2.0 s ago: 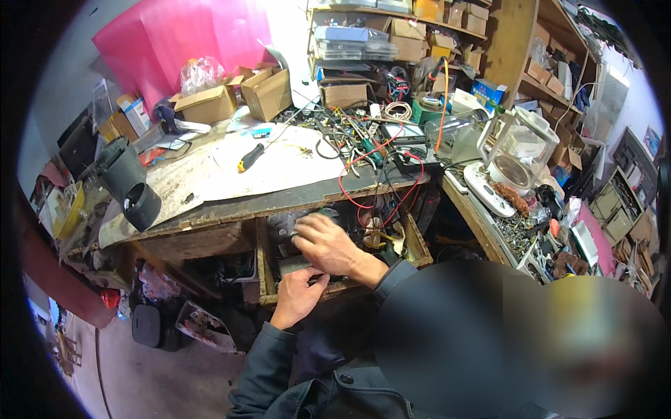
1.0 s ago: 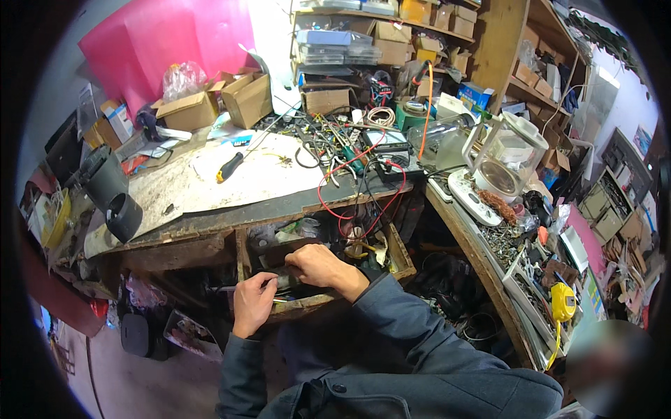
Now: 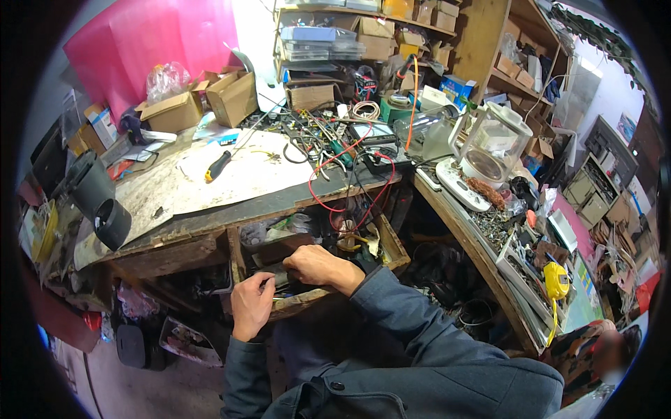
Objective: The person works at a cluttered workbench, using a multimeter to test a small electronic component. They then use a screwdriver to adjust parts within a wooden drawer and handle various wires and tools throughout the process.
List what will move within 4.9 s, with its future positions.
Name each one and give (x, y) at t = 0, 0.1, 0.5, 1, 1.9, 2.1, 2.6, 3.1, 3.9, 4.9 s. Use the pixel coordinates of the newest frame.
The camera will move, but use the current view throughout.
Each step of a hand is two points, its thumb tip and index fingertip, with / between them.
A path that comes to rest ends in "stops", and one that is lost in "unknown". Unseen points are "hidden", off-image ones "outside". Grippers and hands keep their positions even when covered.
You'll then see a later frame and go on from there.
right hand: (297, 273)/(294, 268) (297, 273)/(293, 267) (296, 274)/(292, 268) (297, 275)/(291, 267) (296, 274)/(291, 266) (295, 274)/(289, 266) (296, 276)/(293, 269) (298, 283)/(299, 277) (305, 290)/(307, 285) (288, 288)/(287, 279)

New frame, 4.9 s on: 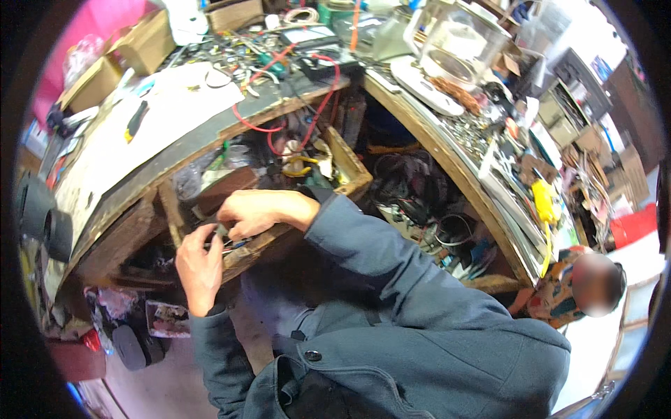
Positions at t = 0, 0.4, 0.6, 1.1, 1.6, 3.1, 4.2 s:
black electric shaver: hidden hidden hidden (249, 160) (213, 255) (211, 293) (180, 327)
left hand: (213, 237)/(209, 228) (215, 235)/(213, 233) (215, 233)/(214, 232) (215, 229)/(214, 227) (197, 242)/(185, 220) (214, 281)/(198, 259) (194, 325)/(164, 307)
right hand: (234, 238)/(232, 227) (240, 171)/(247, 168) (258, 154)/(259, 147) (255, 166)/(246, 155) (238, 280)/(206, 221) (177, 248)/(192, 253) (161, 284)/(171, 287)

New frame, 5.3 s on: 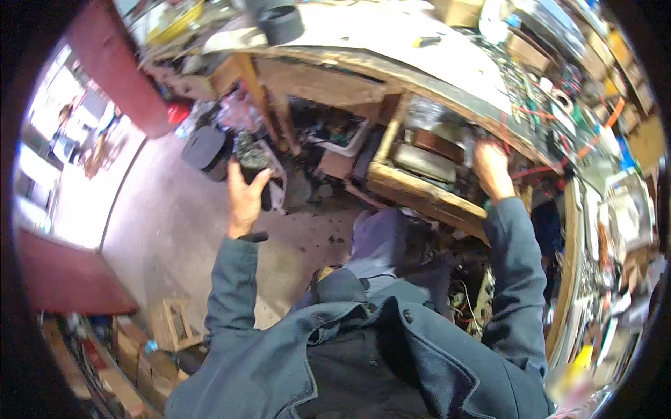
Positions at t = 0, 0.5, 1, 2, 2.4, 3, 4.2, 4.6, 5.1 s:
black electric shaver: (256, 173) (239, 192) (239, 197) (216, 125) (211, 127) (208, 173) (236, 229) (241, 228) (243, 232)
orange rubber bulb air blower: hidden hidden hidden hidden hidden (488, 158) (252, 203) (255, 203) (253, 209)
left hand: (263, 174)/(247, 154) (246, 176)/(228, 159) (216, 167)/(230, 165) (224, 129)/(214, 113) (218, 130)/(208, 125) (208, 155)/(203, 151) (223, 199)/(219, 190) (228, 199)/(224, 188) (225, 200)/(231, 195)
right hand: (471, 152)/(474, 151) (486, 154)/(490, 146) (490, 155)/(493, 154) (486, 149)/(488, 146) (477, 151)/(480, 150) (484, 150)/(485, 157) (263, 182)/(245, 199) (260, 190)/(251, 198) (264, 192)/(250, 203)

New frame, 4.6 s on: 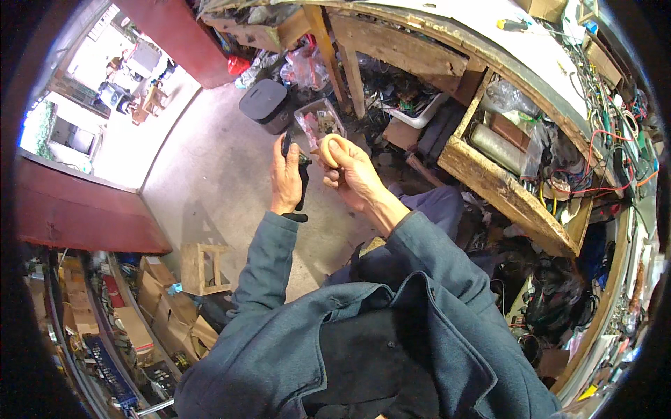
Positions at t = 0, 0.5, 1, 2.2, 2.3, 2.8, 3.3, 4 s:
black electric shaver: (301, 178) (301, 183) (312, 186) (309, 185) (306, 184) (308, 180) (319, 185) (320, 187)
left hand: (293, 145)/(290, 134) (288, 147)/(295, 143) (288, 145)/(315, 152) (285, 149)/(316, 155) (286, 150)/(316, 158) (289, 150)/(319, 153) (294, 150)/(322, 156) (299, 151)/(328, 151)

